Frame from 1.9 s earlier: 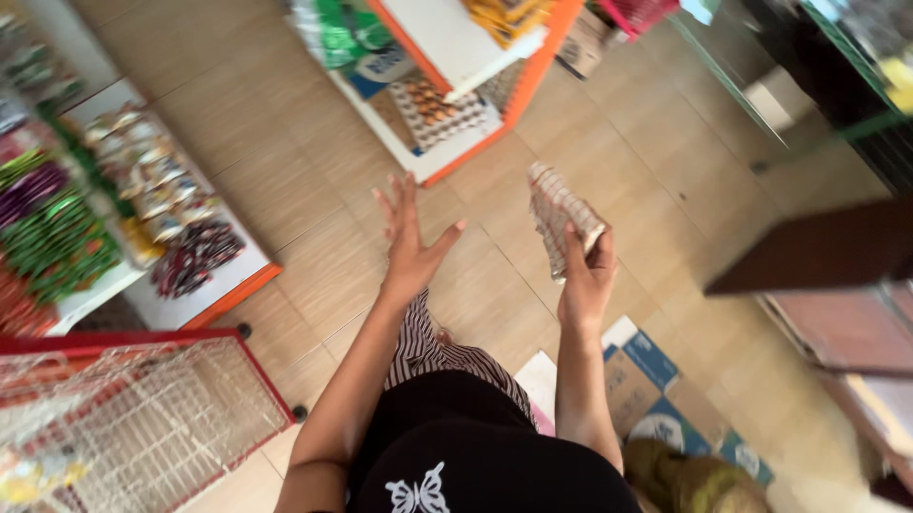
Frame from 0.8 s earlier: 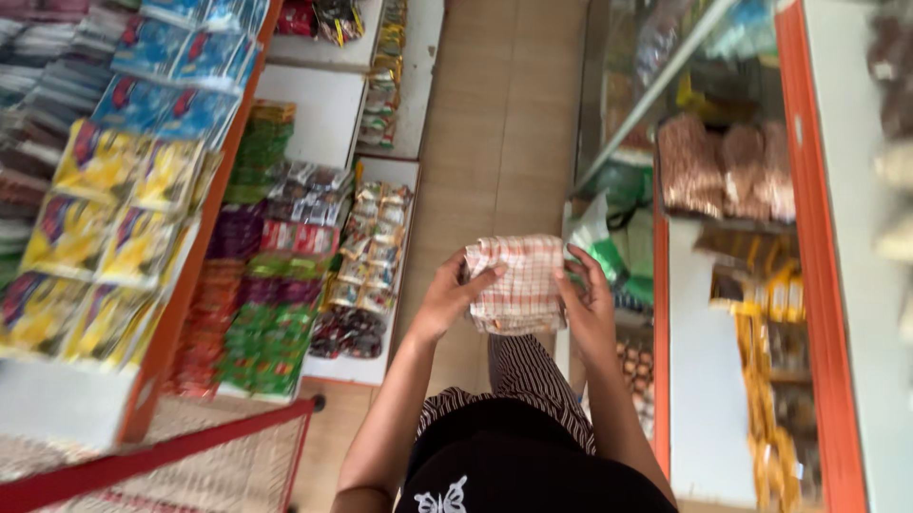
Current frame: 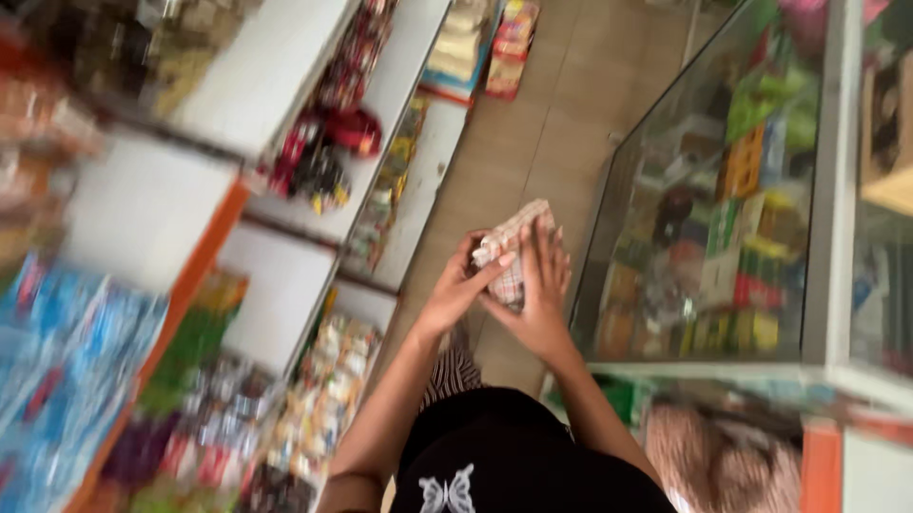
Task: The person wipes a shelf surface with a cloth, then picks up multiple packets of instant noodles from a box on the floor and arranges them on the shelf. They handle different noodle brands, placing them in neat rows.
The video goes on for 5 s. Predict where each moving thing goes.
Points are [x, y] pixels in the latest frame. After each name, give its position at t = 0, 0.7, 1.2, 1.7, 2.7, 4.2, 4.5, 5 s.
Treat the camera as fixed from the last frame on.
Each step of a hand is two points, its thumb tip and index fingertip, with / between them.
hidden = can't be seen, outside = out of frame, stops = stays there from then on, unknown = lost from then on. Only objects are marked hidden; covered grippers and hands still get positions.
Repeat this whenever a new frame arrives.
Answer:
folded checkered cloth: [511, 249] outside outside outside outside outside outside outside
left hand: [504, 260]/[500, 235] outside outside outside outside outside stops
right hand: [480, 295]/[527, 229] [575, 31]/outside outside outside outside outside outside outside

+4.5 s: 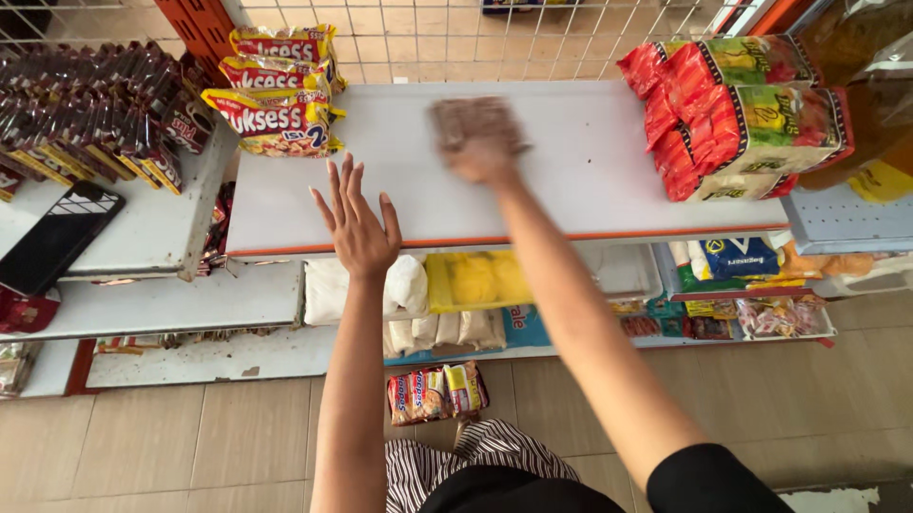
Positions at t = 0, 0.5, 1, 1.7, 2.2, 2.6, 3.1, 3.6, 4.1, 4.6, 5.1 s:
folded checkered cloth: [476, 128] [567, 200] [473, 166] [586, 99] [441, 191] [554, 115] [383, 85] [419, 160] [329, 192] [400, 204] [269, 214]
left hand: [381, 196]/[355, 165] [381, 196]/[356, 166] [379, 198]/[364, 169] [378, 198]/[367, 168] [380, 203]/[369, 173] [375, 205]/[372, 182] [371, 208]/[362, 179] [379, 214]/[360, 181] [194, 293]/[148, 267] [177, 303]/[129, 273] [165, 311]/[120, 282]
right hand: [440, 144]/[448, 103] [541, 219]/[552, 180] [448, 186]/[457, 145] [549, 98]/[584, 71] [440, 210]/[429, 163] [527, 123]/[549, 82] [371, 117]/[361, 69] [403, 189]/[396, 143] [316, 214]/[309, 175] [383, 219]/[377, 181] [256, 244]/[249, 215]

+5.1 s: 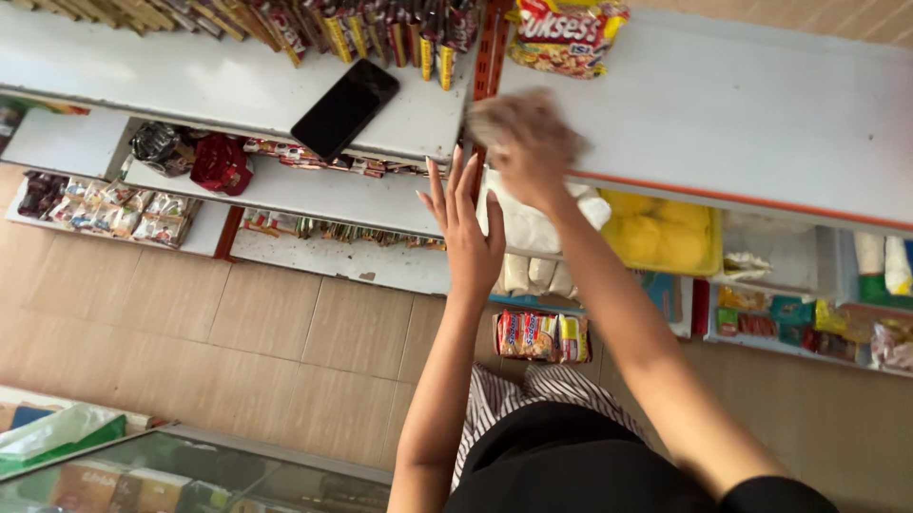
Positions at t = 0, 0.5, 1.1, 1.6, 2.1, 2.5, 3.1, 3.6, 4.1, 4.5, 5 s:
folded checkered cloth: [525, 128] [873, 175] [882, 184] outside outside outside outside outside outside outside hidden
left hand: [490, 198]/[471, 161] [649, 183]/[659, 149] [741, 199]/[740, 160] [739, 191]/[738, 168] [807, 207]/[799, 156] [893, 203]/[903, 160] [889, 204]/[897, 162] [886, 210]/[894, 169] [894, 269]/outside [886, 260]/[912, 214] [596, 411]/[569, 384]
right hand: [504, 155]/[504, 126] [822, 175]/[835, 149] [771, 192]/[784, 159] [836, 218]/[867, 192] outside outside outside outside outside outside [625, 359]/[630, 327]

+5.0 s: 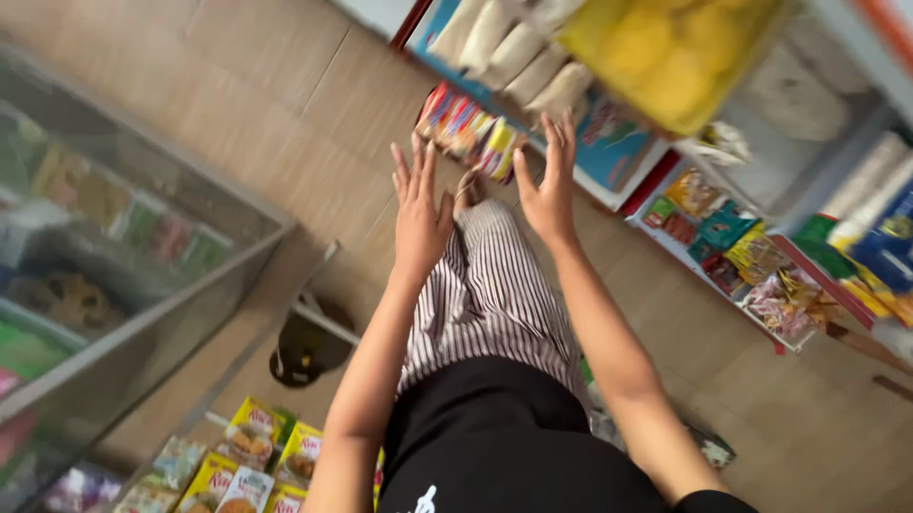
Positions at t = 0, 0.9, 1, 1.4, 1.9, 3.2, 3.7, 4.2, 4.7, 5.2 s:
orange Mie Sedaap noodle packet: [498, 148] [509, 170] [510, 175] hidden hidden [537, 189] [459, 198] [394, 190] [422, 145] [444, 129]
pair of red-and-white Mie Sedaap noodle packets: [466, 130] [466, 130] [466, 130] [466, 130] [466, 130] [466, 130] [466, 130] [472, 133] [490, 148] [480, 150]
left hand: [450, 196]/[431, 148] [451, 205]/[431, 176] [452, 205]/[434, 180] [458, 198]/[444, 178] [462, 210]/[449, 184] [473, 183]/[489, 183] [445, 200]/[444, 192] [385, 200]/[377, 197] [417, 149]/[407, 144] [442, 138]/[420, 124]
right hand: [518, 157]/[546, 118] [516, 161]/[506, 155] [519, 167]/[512, 159] [501, 185]/[518, 149] [525, 206]/[552, 177] [528, 199]/[545, 188] [472, 203]/[461, 198] [473, 135]/[500, 134] [488, 150]/[501, 151] [473, 157]/[488, 146]

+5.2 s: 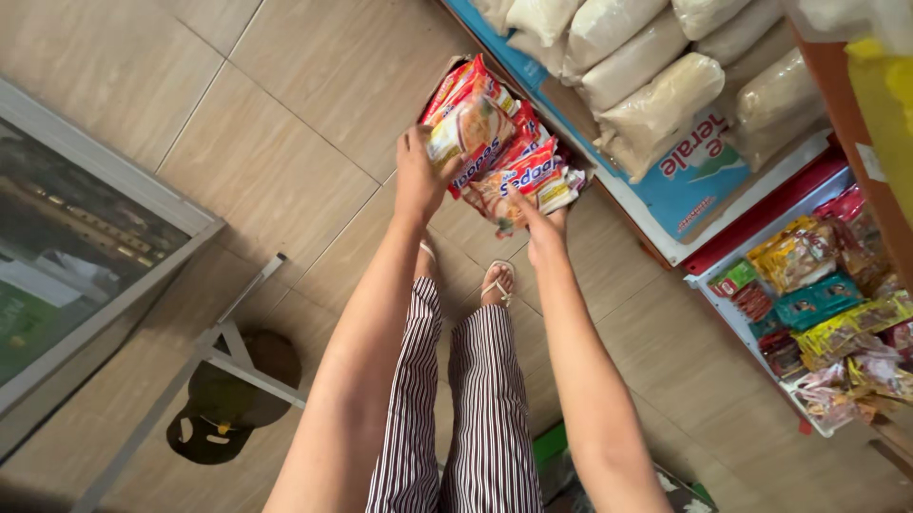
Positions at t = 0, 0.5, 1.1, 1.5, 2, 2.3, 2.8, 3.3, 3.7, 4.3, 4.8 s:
orange Mie Sedaap noodle packet: [468, 137] [456, 176] outside hidden hidden hidden hidden hidden hidden hidden hidden
orange Mie Sedaap noodle packet: [459, 93] [461, 139] [613, 201] outside hidden hidden hidden hidden hidden hidden hidden
pair of red-and-white Mie Sedaap noodle packets: [525, 185] [536, 247] outside outside hidden hidden hidden hidden hidden hidden hidden
left hand: [465, 159]/[427, 127] [449, 214]/[424, 194] outside unknown
right hand: [512, 196]/[536, 175] [533, 264]/[544, 240] outside unknown

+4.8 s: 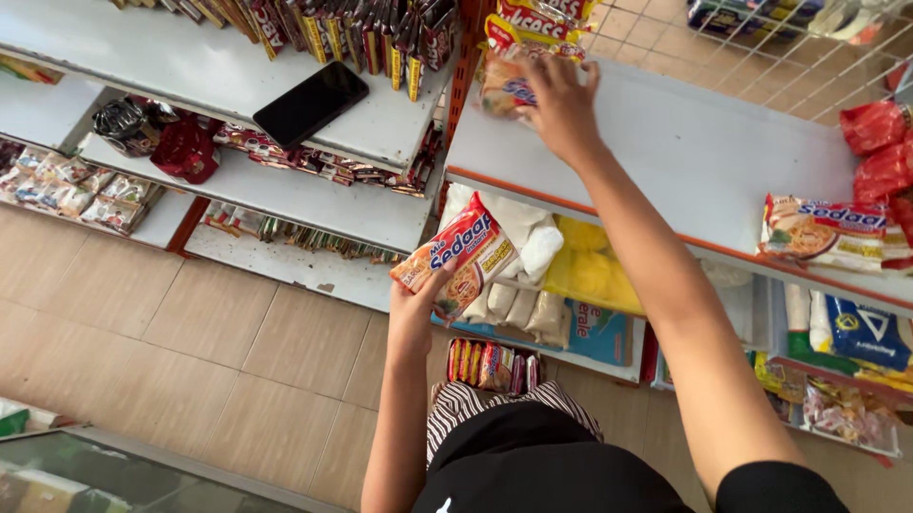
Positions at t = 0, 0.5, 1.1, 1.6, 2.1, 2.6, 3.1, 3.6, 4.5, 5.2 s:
orange Mie Sedaap noodle packet: [456, 259] [463, 247] [472, 235] [506, 149] [511, 98] [517, 96] [519, 96] [527, 98] [560, 100] [560, 100]
left hand: [450, 266]/[445, 247] [455, 256]/[449, 240] [466, 243]/[461, 228] [497, 152]/[488, 137] [481, 105]/[452, 66] [493, 100]/[465, 70] [500, 113]/[450, 71] [516, 132]/[461, 90] [758, 225]/[739, 176] [812, 260]/[815, 200]
right hand: [519, 110]/[520, 47] [503, 107]/[507, 46] [501, 109]/[525, 38] [520, 183]/[534, 142] [523, 128]/[552, 106] [531, 125]/[569, 98] [527, 128]/[577, 94] [521, 128]/[590, 91] outside [865, 254]/[888, 273]

